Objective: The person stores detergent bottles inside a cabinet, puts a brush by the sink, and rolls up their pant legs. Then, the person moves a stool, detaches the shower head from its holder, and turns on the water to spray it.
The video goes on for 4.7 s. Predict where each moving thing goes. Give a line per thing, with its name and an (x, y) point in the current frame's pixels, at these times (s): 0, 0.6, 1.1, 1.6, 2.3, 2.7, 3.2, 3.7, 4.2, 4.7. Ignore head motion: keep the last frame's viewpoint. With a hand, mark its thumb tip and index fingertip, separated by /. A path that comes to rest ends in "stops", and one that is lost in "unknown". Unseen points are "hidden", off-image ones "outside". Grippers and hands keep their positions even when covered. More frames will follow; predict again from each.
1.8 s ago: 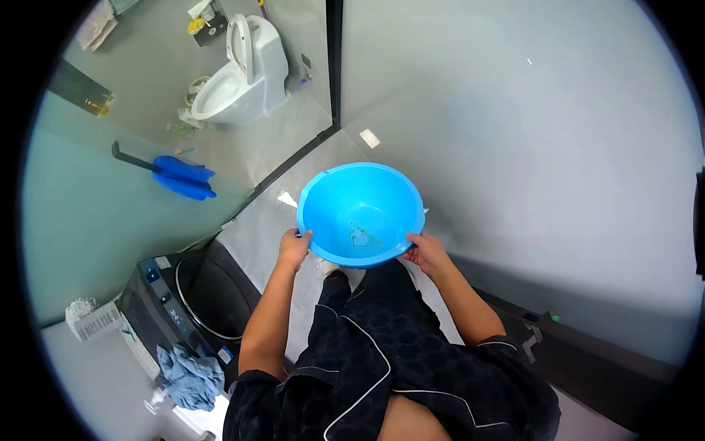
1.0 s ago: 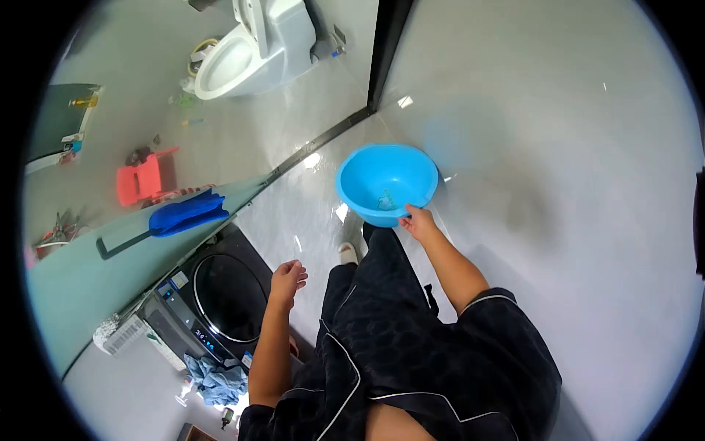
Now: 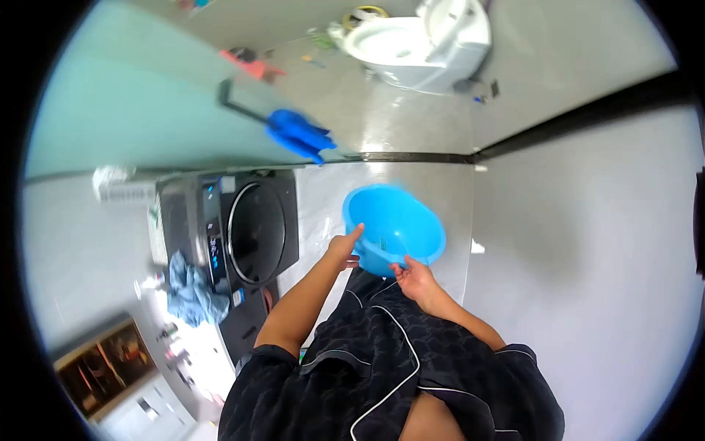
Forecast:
blue plastic basin: (393, 228) (183, 240) (161, 229) (162, 221) (157, 198) stops
left hand: (362, 226)/(353, 238) (187, 289)/(189, 286) (166, 257)/(170, 254) (167, 251)/(174, 252) (339, 176)/(337, 183) (361, 75)/(356, 81) (338, 30)/(338, 38) (298, 26)/(300, 30) (296, 51)/(299, 56) (307, 61)/(310, 64)
right hand: (406, 255)/(401, 256) (402, 255)/(396, 260) (450, 260)/(443, 262) (487, 226)/(480, 229) (458, 144)/(462, 150) (434, 63)/(437, 67) (372, 17)/(374, 21) (329, 14)/(333, 17) (327, 44)/(331, 43) (320, 43)/(325, 40)

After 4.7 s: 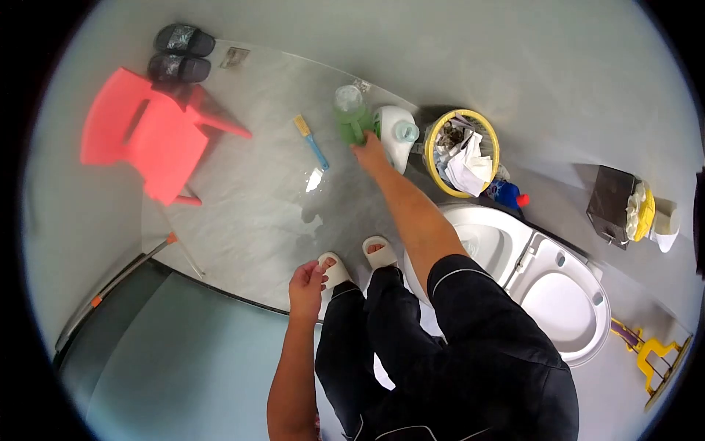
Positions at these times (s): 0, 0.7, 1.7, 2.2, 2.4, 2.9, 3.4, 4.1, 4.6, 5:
green detergent bottle with clear cap: (352, 116) (314, 216) (290, 388) outside outside outside outside outside hidden hidden
white detergent bottle: (397, 136) (397, 136) (344, 267) outside outside outside outside outside outside outside
left hand: (319, 267)/(319, 263) (329, 233)/(324, 241) (312, 405)/(320, 404) outside outside outside outside outside unknown
right hand: (351, 143)/(362, 133) (328, 255)/(331, 248) (384, 340)/(385, 326) outside outside outside outside outside outside outside

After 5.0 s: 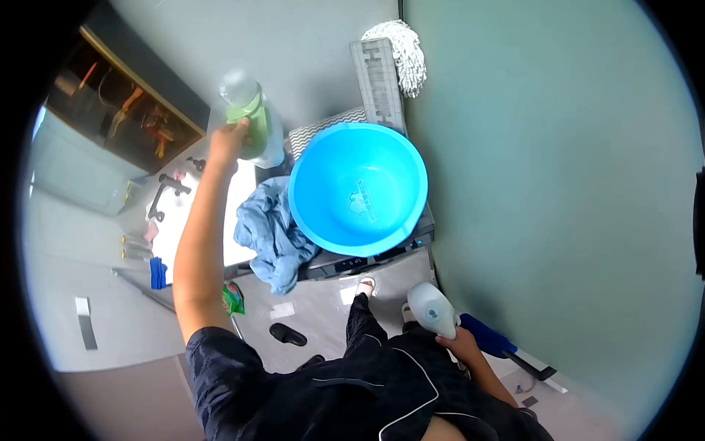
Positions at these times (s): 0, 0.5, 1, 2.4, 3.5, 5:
green detergent bottle with clear cap: (247, 116) (276, 119) (277, 123) hidden hidden hidden
white detergent bottle: (432, 310) (413, 305) (407, 306) (323, 326) (246, 315) (268, 311)
dark cabinet door: (300, 347) (300, 347) (300, 347) (300, 347) (236, 299) (257, 281)
left hand: (246, 121)/(249, 134) (279, 123)/(282, 133) (282, 127)/(281, 133) (270, 295)/(267, 296) (253, 326)/(255, 325) (275, 320)/(277, 319)
right hand: (438, 341)/(443, 336) (407, 337)/(414, 337) (396, 335)/(404, 336) (325, 341)/(333, 341) (256, 301)/(260, 302) (257, 301)/(260, 300)

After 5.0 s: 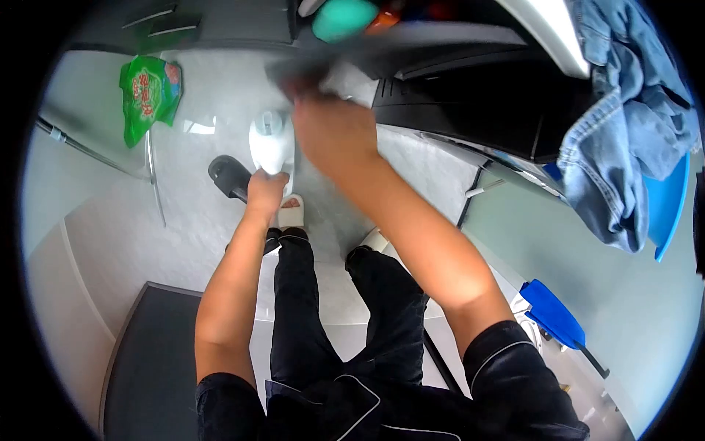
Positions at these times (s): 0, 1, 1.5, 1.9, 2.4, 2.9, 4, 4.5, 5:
white detergent bottle: (271, 143) (375, 85) (375, 83) hidden hidden hidden hidden hidden hidden
dark cabinet door: (347, 61) (403, 107) (403, 107) (403, 107) (403, 107) (403, 107) hidden hidden hidden
left hand: (286, 173)/(282, 170) (379, 100)/(366, 99) (375, 99)/(362, 96) (427, 245)/(418, 244) (498, 322)/(484, 318) (541, 335)/(531, 329) (564, 342)/(557, 339) (570, 335)/(563, 335) (588, 306)/(584, 305)
right hand: (308, 117)/(316, 119) (354, 221)/(353, 209) (376, 200)/(376, 186) (437, 265)/(440, 248) (496, 356)/(494, 350) (446, 402)/(441, 400) (546, 342)/(542, 340) (571, 300)/(568, 299) (560, 264)/(557, 264)

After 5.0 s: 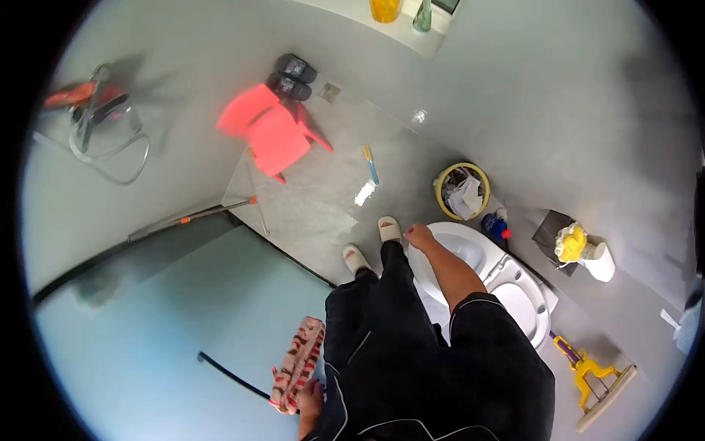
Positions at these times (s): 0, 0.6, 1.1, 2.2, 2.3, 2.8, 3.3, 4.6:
blue-handled scrub brush: (371, 164) (370, 163) (365, 159) (437, 232) (444, 227) (344, 153) (340, 187) (327, 432)
left hand: (321, 382)/(320, 380) (325, 257)/(314, 251) (324, 256)/(316, 249) (262, 299)/(256, 290) (256, 298)/(251, 288) (270, 327)/(263, 321) (321, 378)/(316, 376) (330, 438)/(333, 434)
right hand: (404, 235)/(409, 233) (375, 183)/(378, 183) (365, 177)/(368, 177) (437, 256)/(436, 255) (442, 261)/(442, 263) (382, 224)/(376, 235) (360, 205)/(373, 205) (341, 440)/(342, 436)

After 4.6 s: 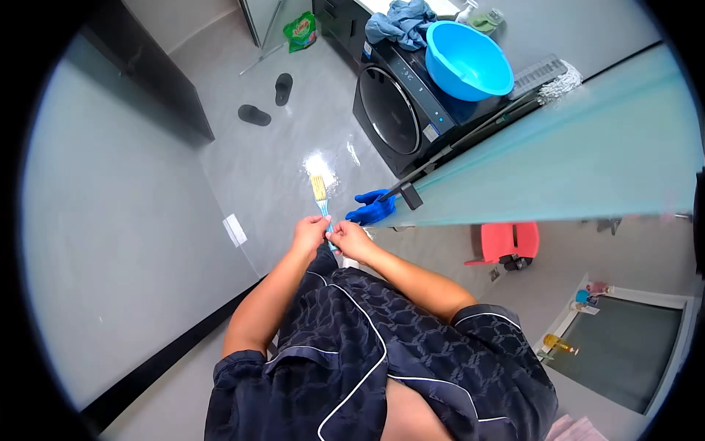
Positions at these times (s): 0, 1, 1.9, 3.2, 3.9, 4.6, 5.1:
blue-handled scrub brush: (323, 204) (332, 76) outside hidden hidden hidden hidden
left hand: (330, 216)/(328, 219) (323, 84)/(322, 88) outside (430, 43)/(435, 47) (313, 193)/(322, 195) (359, 294)/(365, 287) (398, 308)/(403, 295)
right hand: (326, 234)/(332, 238) (309, 91)/(310, 98) (403, 50)/(403, 55) (311, 139)/(310, 143) (244, 249)/(245, 247) (276, 341)/(275, 337) (367, 387)/(365, 384)

